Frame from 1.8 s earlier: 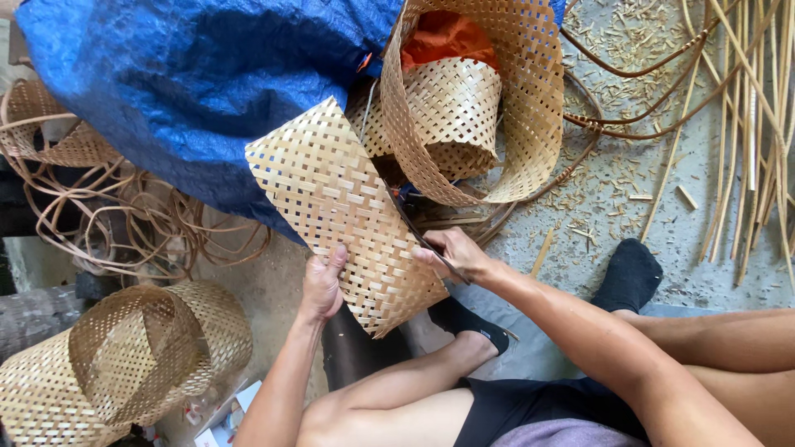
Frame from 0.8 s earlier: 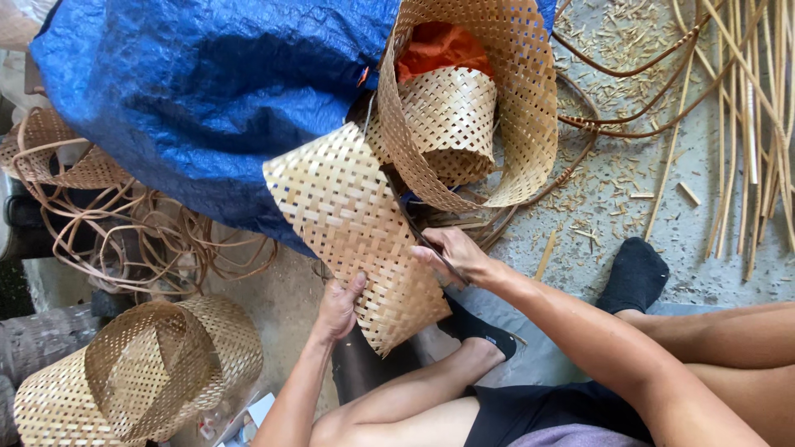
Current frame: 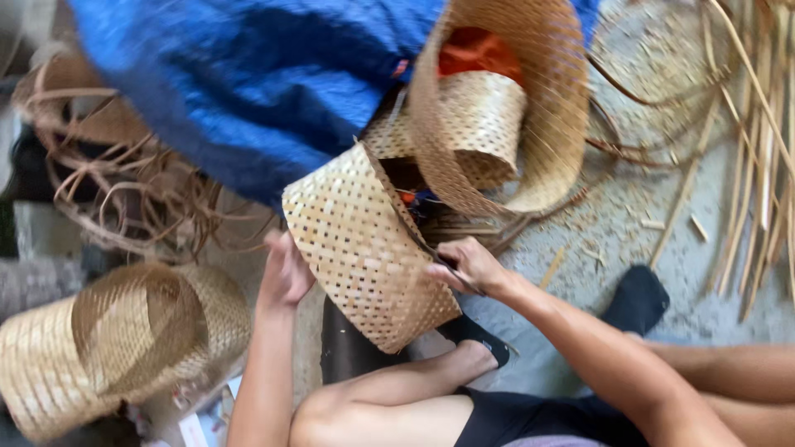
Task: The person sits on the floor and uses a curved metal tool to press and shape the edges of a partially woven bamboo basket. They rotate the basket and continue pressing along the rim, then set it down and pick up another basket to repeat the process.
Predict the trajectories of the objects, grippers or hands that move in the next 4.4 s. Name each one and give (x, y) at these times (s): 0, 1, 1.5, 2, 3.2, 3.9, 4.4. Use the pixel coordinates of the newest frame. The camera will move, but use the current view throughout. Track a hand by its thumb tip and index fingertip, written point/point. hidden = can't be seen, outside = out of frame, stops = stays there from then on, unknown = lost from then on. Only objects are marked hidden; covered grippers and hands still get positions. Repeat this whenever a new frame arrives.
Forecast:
woven bamboo basket sleeve: (366, 248) (322, 193) (327, 197) (337, 202) (357, 223) (365, 232) (372, 247)
left hand: (324, 243)/(335, 227) (329, 233)/(330, 211) (337, 238)/(339, 216) (342, 245)/(347, 224) (362, 272)/(367, 254) (372, 289)/(379, 274) (286, 296)/(341, 257)

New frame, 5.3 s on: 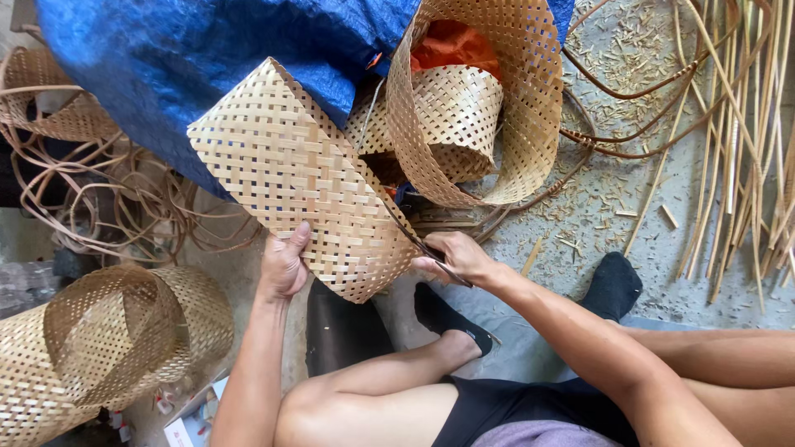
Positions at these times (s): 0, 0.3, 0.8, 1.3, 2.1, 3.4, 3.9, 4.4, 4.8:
woven bamboo basket sleeve: (302, 181) (306, 186) (317, 191) (329, 200) (350, 212) (356, 228) (347, 257) (316, 195) (312, 190)
curved dark metal shears: (424, 248) (424, 254) (421, 251) (419, 248) (429, 250) (424, 242) (421, 271) (421, 252) (422, 254)
left hand: (304, 227)/(304, 203) (307, 229)/(308, 205) (325, 240)/(329, 217) (338, 253)/(346, 232) (359, 271)/(367, 253) (370, 300)/(380, 290) (242, 248)/(286, 218) (290, 219)/(293, 203) (299, 222)/(301, 203)
right hand: (417, 264)/(439, 260) (415, 269)/(435, 266) (414, 266)/(435, 265) (411, 260)/(429, 263) (418, 259)/(435, 262) (414, 250)/(430, 255) (419, 287)/(435, 271) (414, 269)/(435, 260) (412, 267)/(433, 263)

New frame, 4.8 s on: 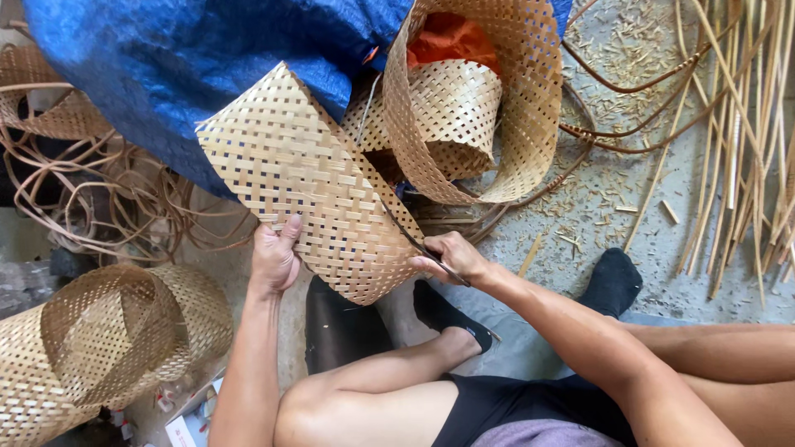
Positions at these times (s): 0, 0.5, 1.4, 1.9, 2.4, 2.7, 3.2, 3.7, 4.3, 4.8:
woven bamboo basket sleeve: (309, 185) (318, 189) (335, 203) (341, 204) (343, 211) (349, 218) (347, 219) (343, 215) (338, 243) (307, 171)
left hand: (296, 218)/(299, 199) (312, 227)/(316, 209) (332, 252)/(339, 239) (339, 257)/(347, 248) (348, 270)/(356, 258) (359, 278)/(365, 277) (355, 282)/(361, 277) (349, 282)/(356, 273) (267, 226)/(291, 204) (295, 216)/(290, 191)
right hand: (412, 263)/(433, 258) (412, 261)/(430, 259) (411, 257)/(430, 257) (408, 255)/(425, 255) (409, 253)/(430, 257) (413, 246)/(429, 251) (411, 251)/(424, 249) (407, 252)/(424, 249) (410, 278)/(433, 268) (413, 267)/(439, 258)

